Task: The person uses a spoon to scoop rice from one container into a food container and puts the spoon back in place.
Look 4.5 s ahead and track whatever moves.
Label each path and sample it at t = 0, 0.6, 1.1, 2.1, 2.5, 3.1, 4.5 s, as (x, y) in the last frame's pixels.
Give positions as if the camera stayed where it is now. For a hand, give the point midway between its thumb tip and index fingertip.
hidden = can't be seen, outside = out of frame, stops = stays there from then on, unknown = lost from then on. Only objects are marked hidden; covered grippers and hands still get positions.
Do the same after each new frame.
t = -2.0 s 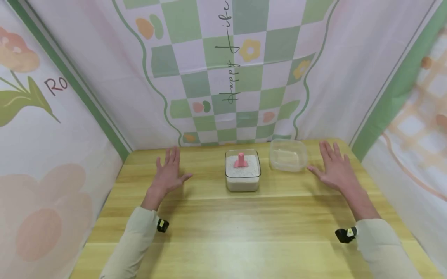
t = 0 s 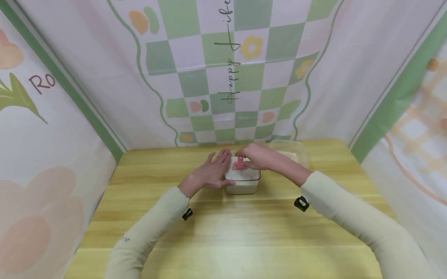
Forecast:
pink plastic scoop: (240, 164) (241, 161) (246, 159) (244, 167) (247, 168) (250, 164) (268, 154)
right hand: (248, 162) (251, 157) (267, 154) (264, 166) (267, 170) (271, 168) (289, 161)

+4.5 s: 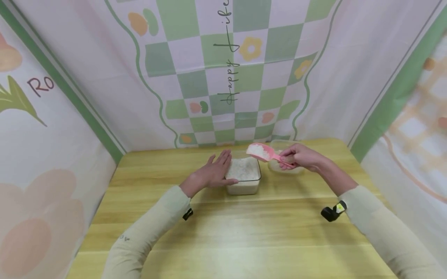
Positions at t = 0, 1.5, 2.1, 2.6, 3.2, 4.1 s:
pink plastic scoop: (267, 154) (296, 153) stops
right hand: (289, 161) (315, 159) (315, 159) (318, 160) stops

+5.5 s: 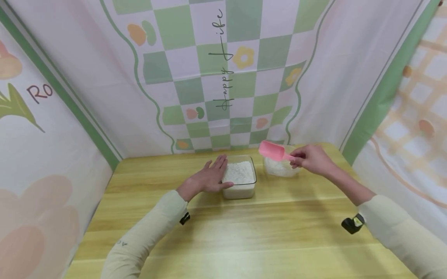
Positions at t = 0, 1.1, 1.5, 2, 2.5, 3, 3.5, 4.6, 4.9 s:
pink plastic scoop: (278, 153) (251, 162) (243, 163) (241, 167) (239, 169) (241, 170) (245, 171) (253, 164) (257, 161)
right hand: (299, 160) (276, 164) (266, 162) (256, 165) (256, 168) (261, 170) (264, 172) (273, 169) (277, 167)

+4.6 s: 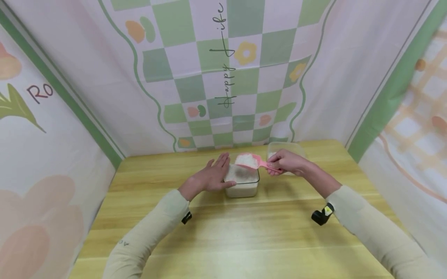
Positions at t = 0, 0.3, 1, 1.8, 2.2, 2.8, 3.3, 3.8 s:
pink plastic scoop: (256, 163) (260, 160) (277, 157) (297, 156) (299, 156) stops
right hand: (276, 168) (280, 166) (298, 164) (316, 161) (318, 162) stops

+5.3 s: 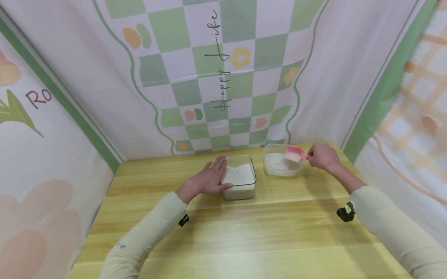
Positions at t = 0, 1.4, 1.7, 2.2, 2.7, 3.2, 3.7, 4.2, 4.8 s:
pink plastic scoop: (298, 154) (283, 153) (271, 155) (252, 158) (243, 160) (238, 165) (235, 168) (239, 170) (242, 172)
right hand: (317, 160) (305, 157) (294, 158) (275, 160) (263, 159) (254, 163) (245, 167) (256, 168) (257, 173)

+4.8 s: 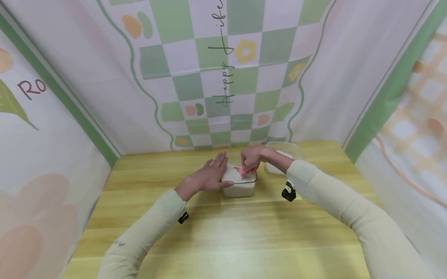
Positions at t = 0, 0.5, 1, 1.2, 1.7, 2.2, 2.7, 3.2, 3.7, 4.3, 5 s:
pink plastic scoop: (243, 170) (242, 171) (243, 171) (244, 170) (245, 170) (248, 168) (252, 165) (260, 161) (272, 158) (287, 156) (294, 155)
right hand: (259, 171) (261, 170) (263, 171) (264, 172) (265, 173) (269, 171) (273, 170) (281, 166) (294, 165) (306, 163) (313, 159)

